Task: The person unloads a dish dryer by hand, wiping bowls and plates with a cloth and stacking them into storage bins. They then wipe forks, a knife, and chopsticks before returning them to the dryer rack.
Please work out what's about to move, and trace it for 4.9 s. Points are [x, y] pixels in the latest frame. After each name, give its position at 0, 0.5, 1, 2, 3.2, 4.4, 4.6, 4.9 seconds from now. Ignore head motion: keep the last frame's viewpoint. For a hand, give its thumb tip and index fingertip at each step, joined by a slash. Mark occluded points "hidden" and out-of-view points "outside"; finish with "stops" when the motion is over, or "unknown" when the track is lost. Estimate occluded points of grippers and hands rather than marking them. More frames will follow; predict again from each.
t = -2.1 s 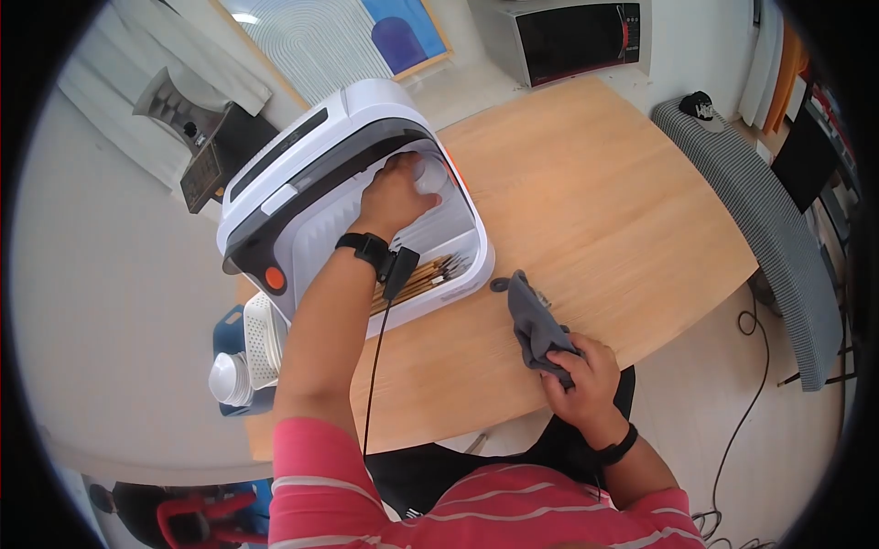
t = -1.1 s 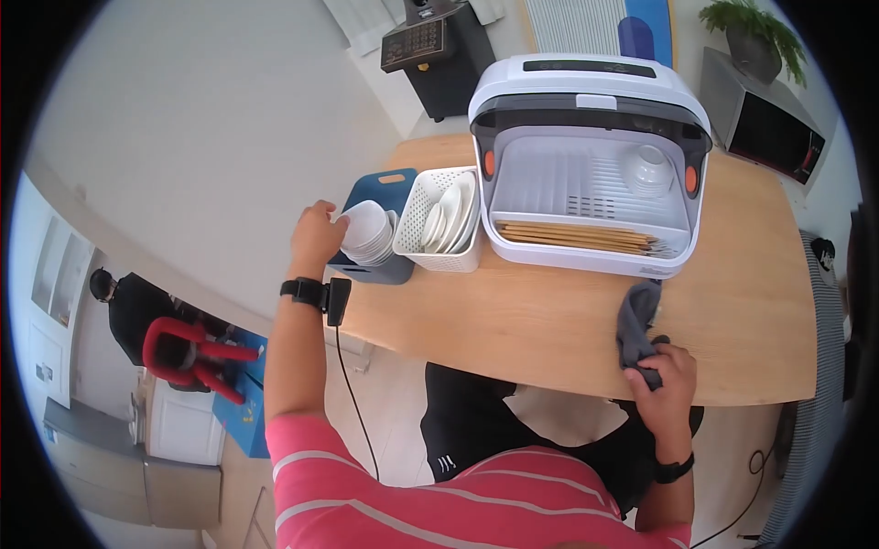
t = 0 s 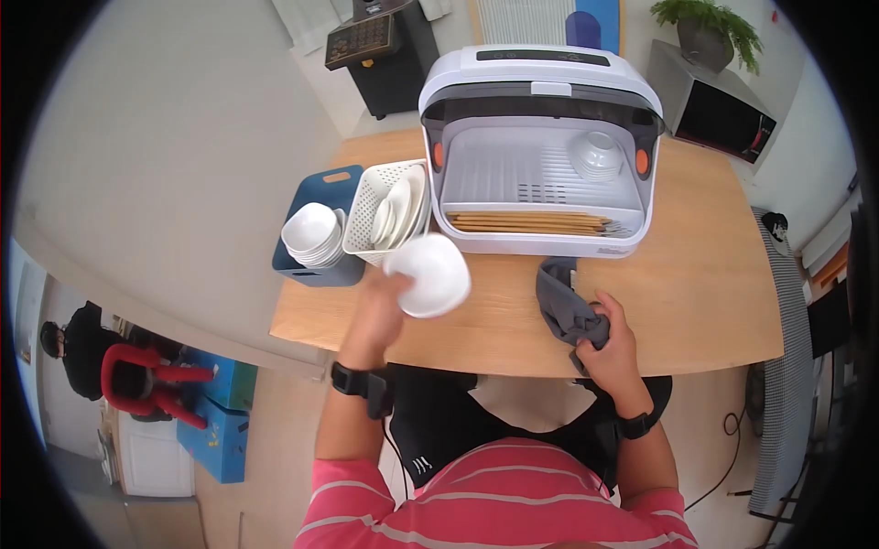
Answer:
gray cloth: [567, 307] [523, 330] [542, 324] [552, 315] [662, 318] [585, 319] stops
small white bowl: [427, 274] [525, 355] [514, 319] [506, 312] [604, 148] [596, 151] stops
small white bowl: [309, 228] [309, 228] [309, 228] [309, 228] [309, 228] [311, 228] [309, 225] [289, 205]
left hand: [405, 274]/[415, 253] [499, 317]/[536, 314] [484, 324]/[507, 287] [461, 308]/[504, 287] [617, 169]/[607, 132] [296, 233]/[280, 230] [291, 227]/[277, 224] [271, 205]/[264, 202]
right hand: [581, 335]/[592, 303] [525, 342]/[522, 321] [534, 317]/[547, 298] [556, 345]/[557, 332] [652, 335]/[671, 320] [581, 328]/[601, 311] stops

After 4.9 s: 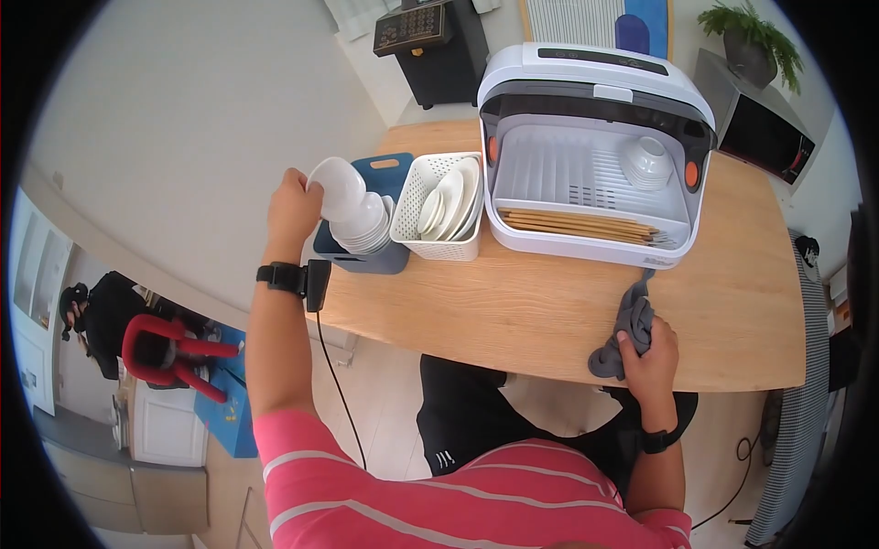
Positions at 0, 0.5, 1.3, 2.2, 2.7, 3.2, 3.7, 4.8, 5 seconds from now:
gray cloth: [628, 328] [632, 332] [560, 300] [554, 300] [547, 307] [657, 303] [681, 342] stops
small white bowl: [336, 188] [535, 293] [545, 306] [536, 316] [521, 299] [523, 296] [576, 246] [649, 160] [644, 157]
left hand: [317, 187]/[309, 183] [502, 282]/[533, 274] [526, 304]/[547, 281] [508, 284]/[550, 283] [494, 306]/[520, 270] [473, 277]/[521, 270] [565, 212]/[585, 208] [651, 176]/[662, 140] [635, 187]/[638, 163]
right hand: [624, 337]/[644, 321] [646, 323]/[651, 308] [552, 289]/[566, 268] [551, 298]/[557, 264] [530, 312]/[555, 277] [663, 297]/[683, 272] [680, 344]/[700, 325] [674, 358]/[697, 326] [675, 350]/[694, 325]

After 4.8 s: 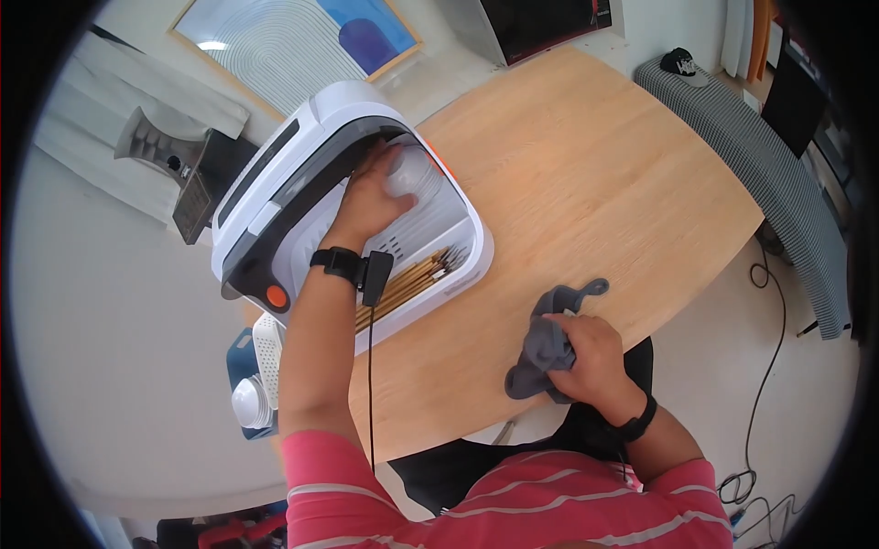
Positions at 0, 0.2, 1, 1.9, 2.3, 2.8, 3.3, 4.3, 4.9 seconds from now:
gray cloth: [544, 347] [543, 349] [465, 396] [411, 371] [371, 405] [372, 419] [384, 393] [516, 338] [528, 351]
small white bowl: [247, 402] [247, 402] [247, 402] [375, 412] [400, 422] [400, 430] [364, 420] [366, 411] [376, 194]
left hand: [408, 196]/[395, 149] [375, 247]/[365, 217] [243, 406]/[236, 409] [345, 420]/[369, 390] [357, 410]/[385, 385] [348, 412]/[379, 390] [337, 444]/[359, 389] [327, 426]/[361, 384] [400, 212]/[357, 175]
right hand: [548, 361]/[547, 319] [541, 356]/[545, 319] [461, 397]/[456, 363] [403, 377]/[412, 337] [392, 412]/[365, 396] [384, 410]/[355, 402] [393, 401]/[382, 373] [527, 338]/[525, 316] [536, 355]/[540, 333]

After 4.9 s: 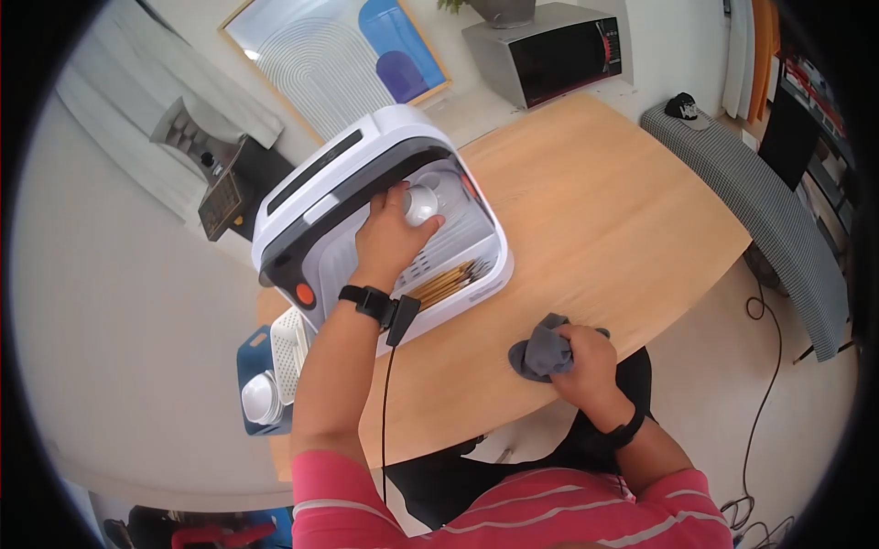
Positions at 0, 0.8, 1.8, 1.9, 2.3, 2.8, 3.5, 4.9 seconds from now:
gray cloth: [544, 350] [543, 353] [535, 351] [523, 356] [501, 374] [501, 376] [409, 405] [435, 390]
small white bowl: [418, 206] [428, 191] stops
small white bowl: [257, 398] [257, 398] [257, 398] [257, 398] [260, 396] [238, 394] [439, 418] [408, 404]
left hand: [438, 223]/[401, 187] [441, 215]/[405, 182] [252, 372]/[248, 373] [243, 394]/[236, 395] [250, 403]/[240, 406] [232, 409]/[233, 397] [390, 406]/[426, 384] [367, 412]/[395, 384]
right hand: [550, 355]/[555, 333] [549, 361]/[555, 337] [545, 359]/[545, 328] [533, 363]/[532, 331] [511, 379]/[508, 350] [508, 380]/[506, 350] [419, 424]/[402, 395] [449, 395]/[433, 378]

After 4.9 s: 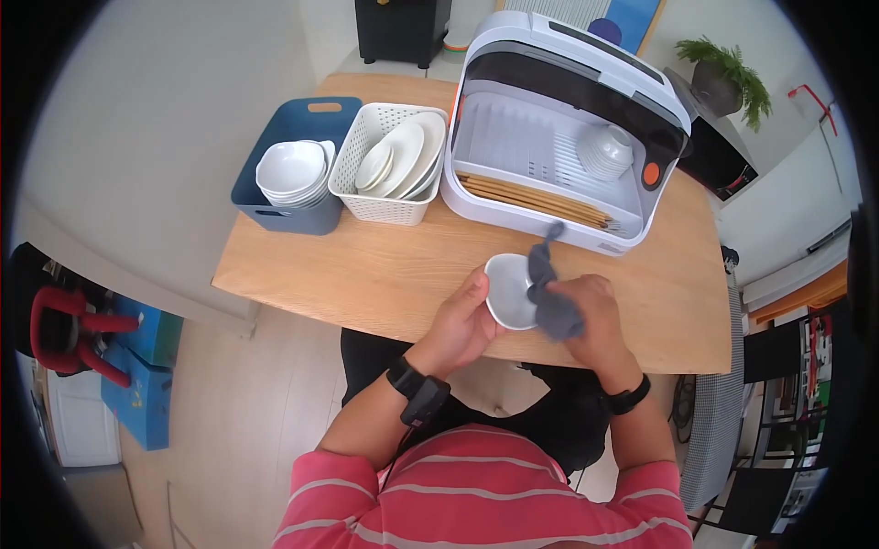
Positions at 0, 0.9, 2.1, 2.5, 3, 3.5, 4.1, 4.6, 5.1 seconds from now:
gray cloth: [549, 295] [622, 301] [646, 333] [641, 329] [578, 315] [578, 317] [607, 296] [535, 283] [528, 305]
small white bowl: [512, 291] [526, 309] [614, 147] stops
small white bowl: [290, 167] [290, 167] [290, 167] [290, 167] [291, 166] [283, 152] [515, 287] [534, 311] [521, 335]
left hand: [477, 271]/[515, 263] [518, 303]/[531, 283] [630, 171]/[629, 134] [576, 177]/[572, 164] [276, 169]/[256, 158] [261, 136]/[245, 133] [490, 280]/[512, 268] [515, 295]/[535, 273] [491, 283]/[528, 280]
right hand: [558, 309]/[561, 284] [628, 312]/[642, 286] [639, 346]/[660, 324] [639, 342]/[655, 319] [587, 326]/[599, 298] [581, 330]/[596, 300] [597, 300]/[605, 280] [534, 292]/[537, 264] [539, 317]/[530, 290]

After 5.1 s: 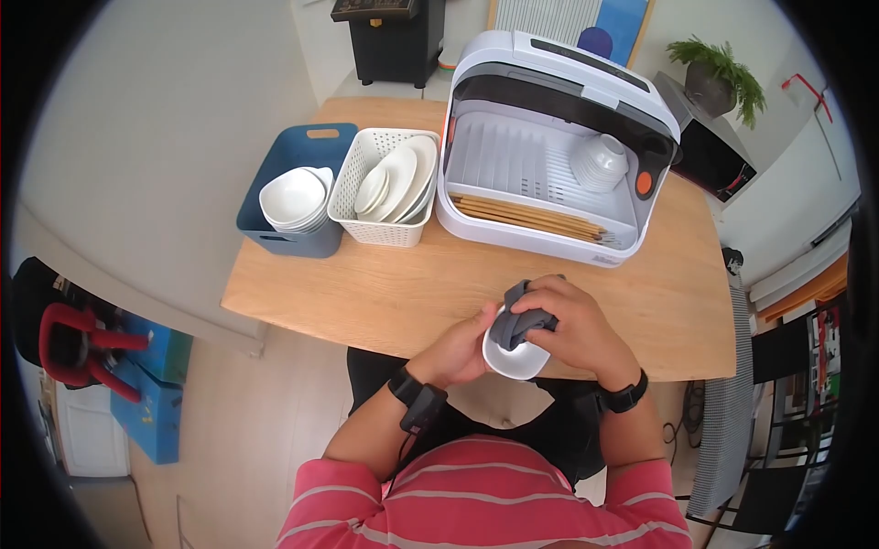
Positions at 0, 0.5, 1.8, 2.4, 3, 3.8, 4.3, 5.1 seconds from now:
gray cloth: [519, 321] [512, 315] [613, 328] stops
small white bowl: [515, 350] [496, 301] [575, 241] [629, 156] [624, 160] [611, 157] stops
small white bowl: [293, 196] [293, 196] [293, 196] [293, 196] [293, 196] [293, 196] [291, 194] [366, 219]
left hand: [483, 301]/[522, 296] [471, 299]/[499, 277] [579, 256]/[554, 204] [628, 175]/[619, 136] [612, 177]/[611, 139] [274, 185]/[255, 182] [272, 191]/[253, 189] [348, 219]/[353, 210]
right hand: [531, 332]/[520, 306] [514, 329]/[521, 305] [608, 341]/[623, 313] [610, 352]/[629, 317] [611, 347]/[630, 316] [605, 341]/[625, 316] stops

